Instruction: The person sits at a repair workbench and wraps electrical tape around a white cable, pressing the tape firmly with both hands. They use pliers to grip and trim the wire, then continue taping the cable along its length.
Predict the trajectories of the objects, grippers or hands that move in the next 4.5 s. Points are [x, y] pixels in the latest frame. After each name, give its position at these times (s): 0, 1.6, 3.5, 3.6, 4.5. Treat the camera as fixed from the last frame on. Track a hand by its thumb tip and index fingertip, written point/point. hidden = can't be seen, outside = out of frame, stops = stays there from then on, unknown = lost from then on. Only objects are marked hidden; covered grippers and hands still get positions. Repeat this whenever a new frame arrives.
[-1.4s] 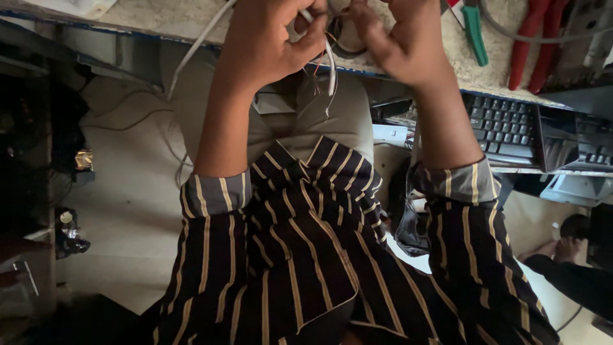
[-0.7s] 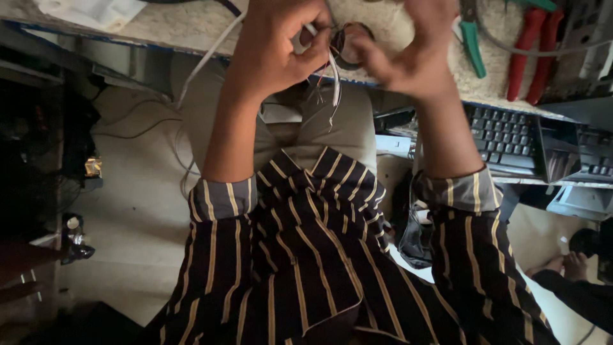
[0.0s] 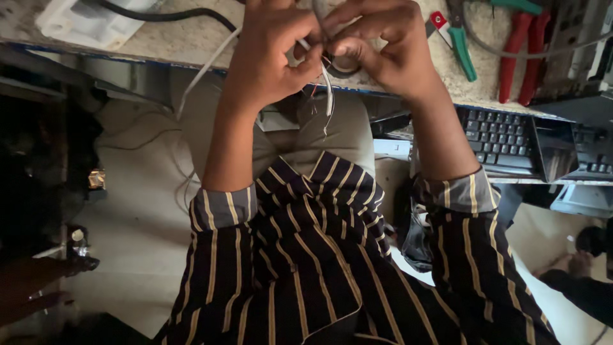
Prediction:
white cable with stripped wires: [305, 44] [304, 45] [309, 32] [305, 28] [302, 28]
green-handled wire cutter pliers: [458, 38] [458, 38] hidden hidden [370, 37]
left hand: [320, 49]/[309, 44] [314, 54]/[306, 48] [318, 36]/[312, 37] [318, 32]/[312, 32] [313, 33]/[306, 27]
right hand: [336, 46]/[339, 45] [364, 35]/[367, 11] unknown

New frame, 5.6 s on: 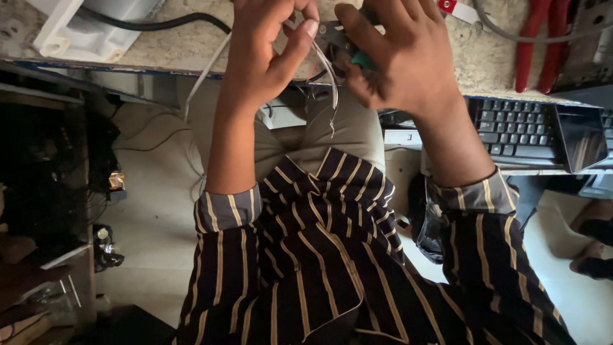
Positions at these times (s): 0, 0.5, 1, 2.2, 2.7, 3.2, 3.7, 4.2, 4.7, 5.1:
white cable with stripped wires: [291, 25] [284, 13] [307, 27] [284, 38] [259, 153] [223, 157] stops
green-handled wire cutter pliers: [356, 40] [414, 32] [481, 23] stops
gray cable with thin wires: hidden [316, 13] hidden hidden hidden hidden [314, 2] outside [313, 2] outside
left hand: [312, 25]/[307, 24] [299, 12]/[294, 7] [317, 31]/[315, 26] [306, 32]/[303, 31] [346, 152]/[348, 145] [345, 80]/[328, 56] [330, 33]/[339, 12] [338, 38]/[315, 19] [319, 36]/[338, 23] [342, 37]/[336, 33]

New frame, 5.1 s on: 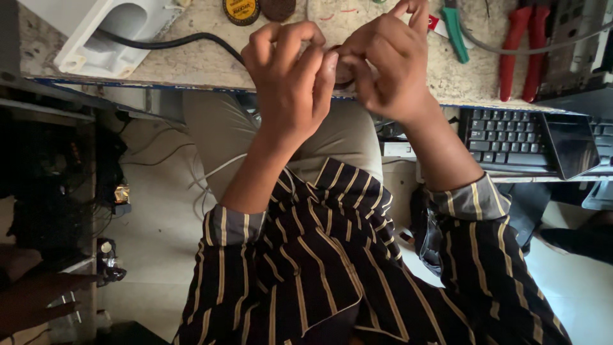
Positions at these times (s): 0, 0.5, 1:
left hand: [335, 54]/[329, 51] [333, 64]/[335, 49] [329, 63]/[322, 63]

